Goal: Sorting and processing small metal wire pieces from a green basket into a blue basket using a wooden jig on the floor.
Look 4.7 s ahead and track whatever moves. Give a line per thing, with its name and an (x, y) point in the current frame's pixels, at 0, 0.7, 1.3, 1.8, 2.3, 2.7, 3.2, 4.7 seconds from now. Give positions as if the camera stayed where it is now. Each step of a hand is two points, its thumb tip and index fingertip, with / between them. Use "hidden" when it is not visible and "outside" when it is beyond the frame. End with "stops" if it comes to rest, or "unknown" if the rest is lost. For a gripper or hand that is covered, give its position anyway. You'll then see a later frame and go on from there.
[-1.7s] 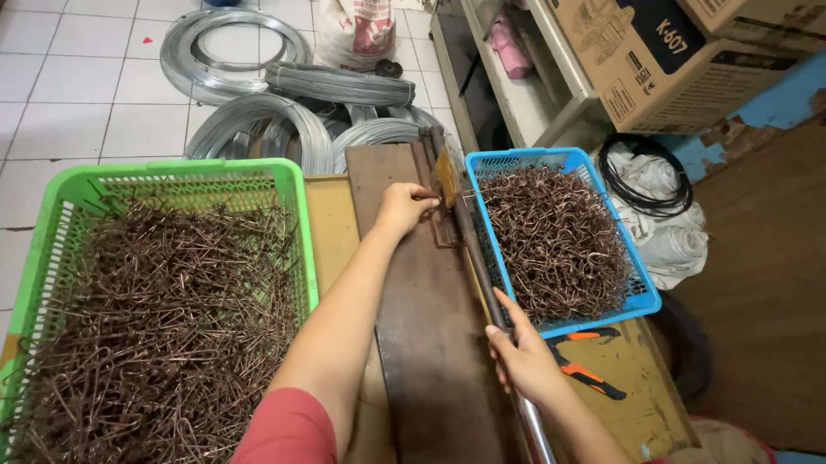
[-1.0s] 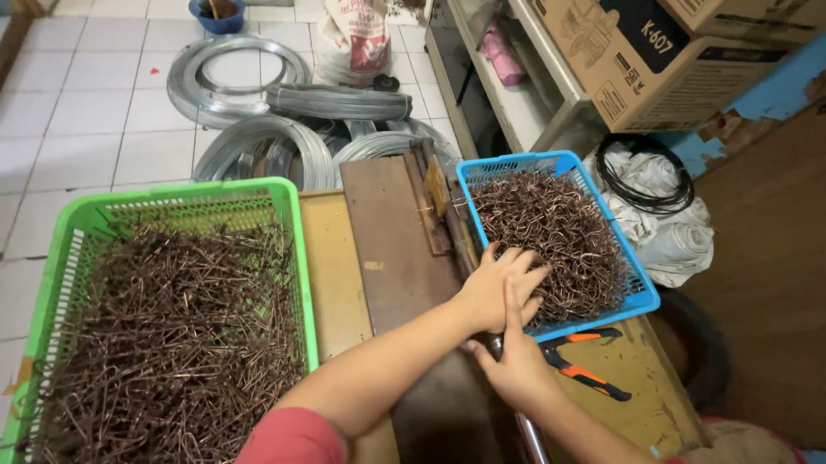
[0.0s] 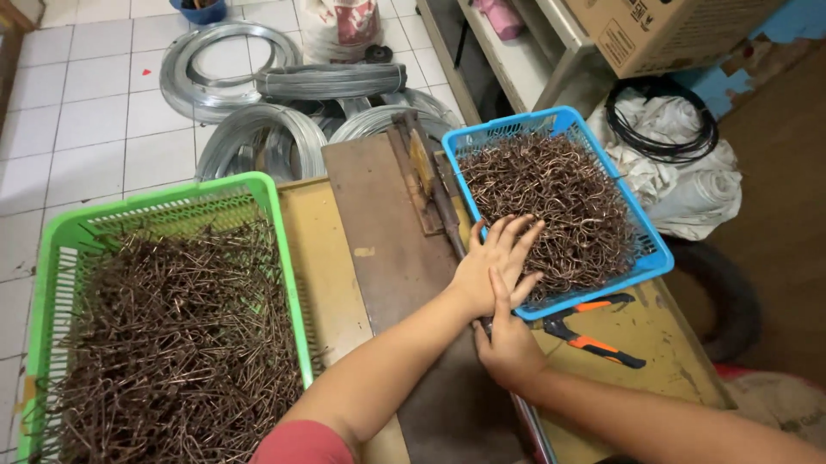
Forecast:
long metal press lever: (478, 294) (475, 291) (497, 278) (492, 283) (478, 288) (477, 286) (472, 275) (473, 283)
small bunch of copper wire pieces: (421, 191) (420, 190) (420, 189) (439, 236) (444, 232) (533, 177) hidden hidden
left hand: (537, 277)/(539, 221) (412, 189)/(408, 185) (413, 189)/(413, 185) (424, 243)/(433, 240) (429, 237)/(439, 233) (532, 182)/(529, 178) (581, 123)/(548, 113) (263, 296)/(275, 287)
right hand: (480, 329)/(499, 271) (477, 327)/(492, 273) (493, 293)/(506, 239) (486, 324)/(505, 257) (476, 324)/(490, 279) (480, 322)/(489, 282) (478, 325)/(487, 284) (472, 326)/(483, 294)

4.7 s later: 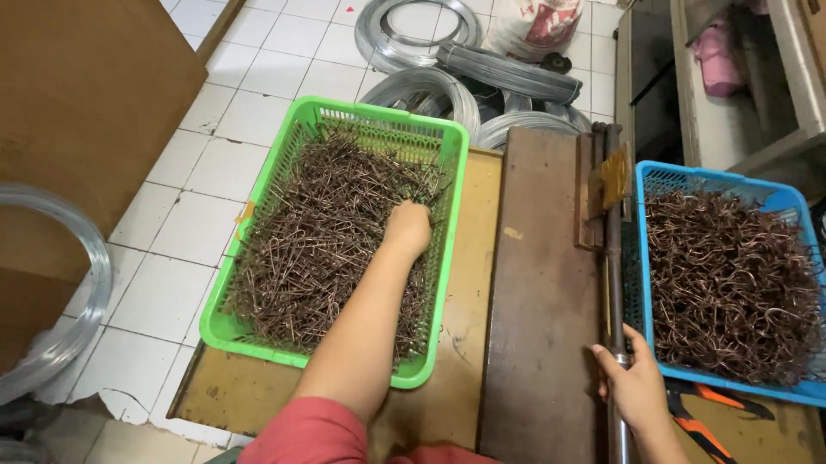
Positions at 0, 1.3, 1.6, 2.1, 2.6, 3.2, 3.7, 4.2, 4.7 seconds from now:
long metal press lever: (616, 309) (616, 309) (616, 315) (671, 313) (670, 313) (663, 321) (648, 322) (640, 321) (633, 317)
small bunch of copper wire pieces: hidden (438, 194) (454, 187) (562, 193) (588, 197) (606, 198) (605, 196) (606, 196) (612, 202)
left hand: (416, 229)/(425, 226) (434, 199)/(439, 188) (448, 193)/(454, 179) (556, 199)/(562, 195) (580, 202)/(588, 196) (598, 200)/(599, 196) (597, 199)/(599, 193) (597, 198)/(599, 192) (718, 306)/(767, 271)
right hand: (598, 351)/(618, 327) (597, 354)/(620, 331) (597, 353)/(621, 321) (659, 355)/(678, 305) (657, 356)/(679, 304) (651, 358)/(673, 306) (635, 357)/(659, 309) (627, 354)/(650, 308) (621, 352)/(723, 332)

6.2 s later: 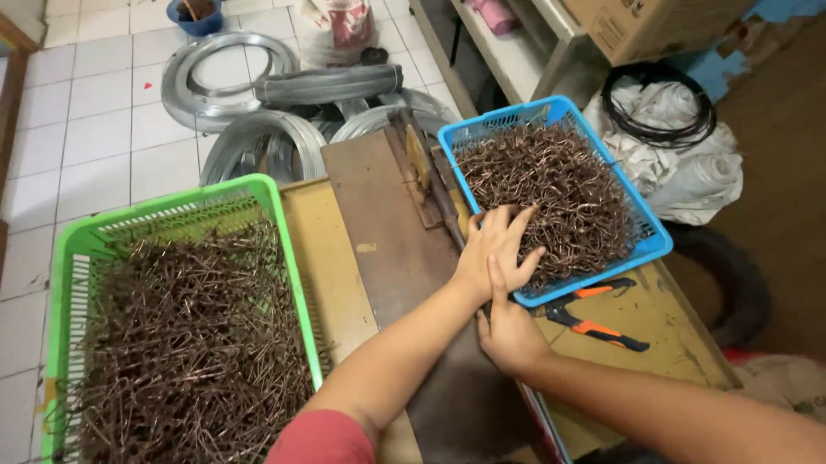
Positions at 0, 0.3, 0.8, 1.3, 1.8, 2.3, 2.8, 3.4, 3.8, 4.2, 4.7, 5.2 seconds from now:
long metal press lever: (478, 296) (479, 287) (476, 291) (476, 293) (475, 285) (475, 279) (466, 269) (495, 272) (498, 274) (481, 285) (477, 285) (473, 285)
small bunch of copper wire pieces: (417, 187) (417, 187) (417, 187) (417, 187) (415, 190) (418, 187) (410, 185) (414, 193) (418, 212) (434, 227) (441, 235) (513, 205)
left hand: (538, 251)/(530, 204) (536, 249)/(525, 206) (534, 250)/(524, 215) (515, 235)/(516, 215) (413, 197)/(406, 184) (404, 196)/(410, 182) (402, 192)/(402, 180) (407, 193)/(408, 189) (411, 219)/(416, 210) (423, 235)/(433, 226) (426, 243)/(436, 238) (508, 212)/(511, 204)
right hand: (481, 316)/(501, 257) (480, 316)/(496, 257) (479, 316)/(494, 264) (477, 329)/(489, 265) (474, 333)/(472, 320) (486, 299)/(475, 318) (470, 300)/(467, 267) (487, 284)/(478, 249) (486, 292)/(478, 246) (474, 317)/(475, 273) (479, 330)/(486, 277) (482, 329)/(484, 274)

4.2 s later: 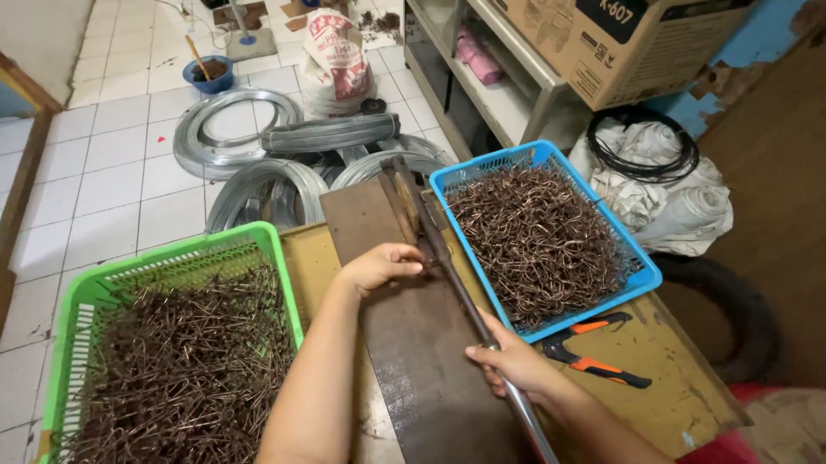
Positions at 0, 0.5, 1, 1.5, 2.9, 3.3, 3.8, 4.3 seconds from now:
small bunch of copper wire pieces: (427, 264) (436, 271) (504, 240) hidden hidden hidden hidden hidden
small bunch of copper wire pieces: hidden hidden hidden hidden hidden hidden (244, 306) (273, 307)
left hand: (418, 272)/(427, 263) (420, 280)/(430, 275) (497, 247)/(500, 239) (544, 192)/(515, 168) (266, 325)/(267, 325) (277, 339)/(280, 335) (246, 316)/(246, 308) (263, 302)/(263, 287)
right hand: (470, 353)/(470, 308) (477, 367)/(480, 312) (479, 365)/(479, 309) (480, 367)/(483, 310) (468, 368)/(471, 309) stops

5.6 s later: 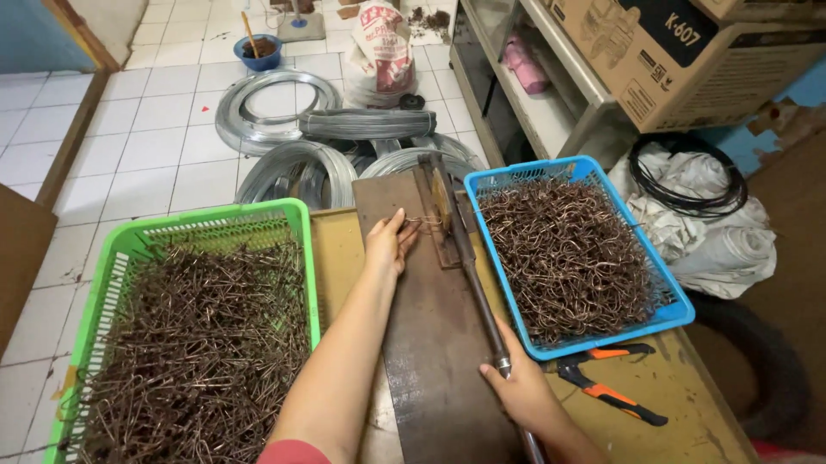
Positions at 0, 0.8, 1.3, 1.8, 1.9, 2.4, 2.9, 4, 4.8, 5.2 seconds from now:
long metal press lever: (489, 325) (496, 316) (495, 314) (493, 316) (496, 317) (501, 319) (503, 315) (495, 331) stops
small bunch of copper wire pieces: (421, 222) (425, 221) (422, 226) (431, 232) (432, 234) (427, 228) (429, 228) (439, 230) stops
left hand: (398, 212)/(402, 217) (399, 214)/(402, 219) (398, 217)/(399, 222) (415, 224)/(414, 225) (417, 228)/(417, 228) (413, 225)/(411, 227) (415, 227)/(414, 230) (431, 227)/(431, 230) stops
right hand: (488, 373)/(494, 314) (495, 359)/(500, 295) (495, 360)/(502, 296) (495, 361)/(500, 297) (495, 362)/(502, 297) (497, 363)/(503, 301) (500, 362)/(504, 302) (493, 371)/(502, 310) (488, 371)/(496, 311) (488, 369)/(495, 312)

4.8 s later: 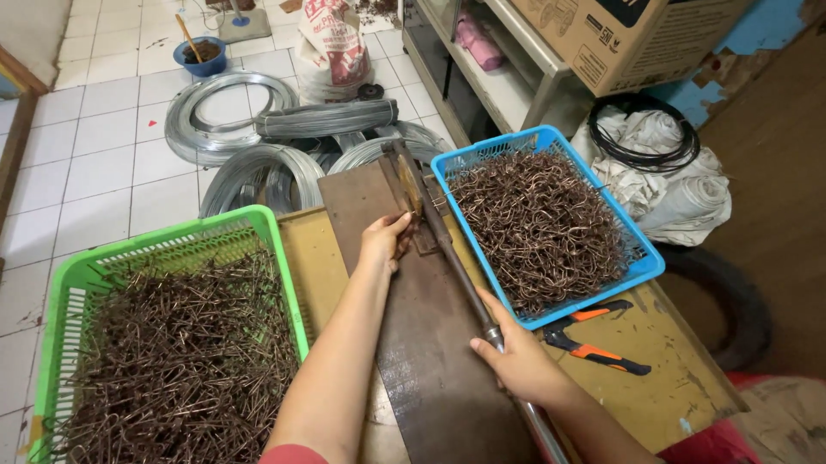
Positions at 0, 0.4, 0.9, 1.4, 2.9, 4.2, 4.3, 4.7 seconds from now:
left hand: (405, 216)/(405, 214) (404, 215)/(405, 215) (405, 215)/(408, 216) (532, 302)/(521, 253) (536, 286)/(511, 244) (399, 220)/(398, 212) stops

